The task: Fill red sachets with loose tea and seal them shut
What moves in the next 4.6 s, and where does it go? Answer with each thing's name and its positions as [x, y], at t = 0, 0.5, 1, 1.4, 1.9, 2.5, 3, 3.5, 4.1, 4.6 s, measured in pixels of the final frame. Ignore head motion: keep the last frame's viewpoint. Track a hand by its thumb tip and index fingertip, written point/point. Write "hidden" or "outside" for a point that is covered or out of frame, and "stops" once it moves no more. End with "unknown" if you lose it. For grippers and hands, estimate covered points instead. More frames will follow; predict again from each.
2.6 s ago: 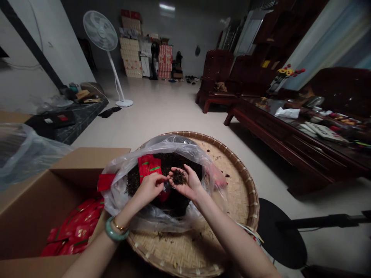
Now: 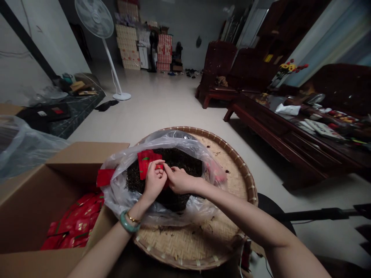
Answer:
red tea sachet: [166, 183] [171, 185] [176, 188] [176, 188] [174, 191] [168, 193] [167, 196] [167, 196] [172, 185] [170, 189]
left hand: [166, 172]/[164, 163] [161, 175]/[161, 166] [158, 178]/[165, 176] [171, 183]/[175, 176] [178, 181]/[180, 180] [172, 184]/[172, 185] [169, 189]/[169, 191] [166, 193]/[166, 195] [167, 184]/[171, 184] [175, 184]/[173, 186]
right hand: [170, 183]/[162, 168] [171, 184]/[162, 168] [174, 166]/[170, 164] [174, 166]/[168, 161] [182, 161]/[182, 159] [185, 168]/[184, 165] [179, 169]/[179, 165] [174, 186]/[167, 182] [174, 185]/[170, 179] [174, 182]/[174, 182]

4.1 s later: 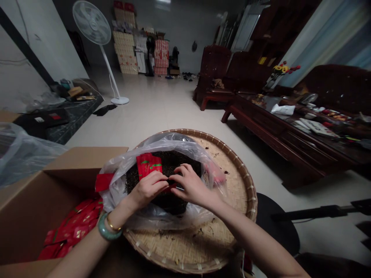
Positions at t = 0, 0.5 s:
left hand: [166, 187]/[170, 187] [174, 186]/[172, 189]

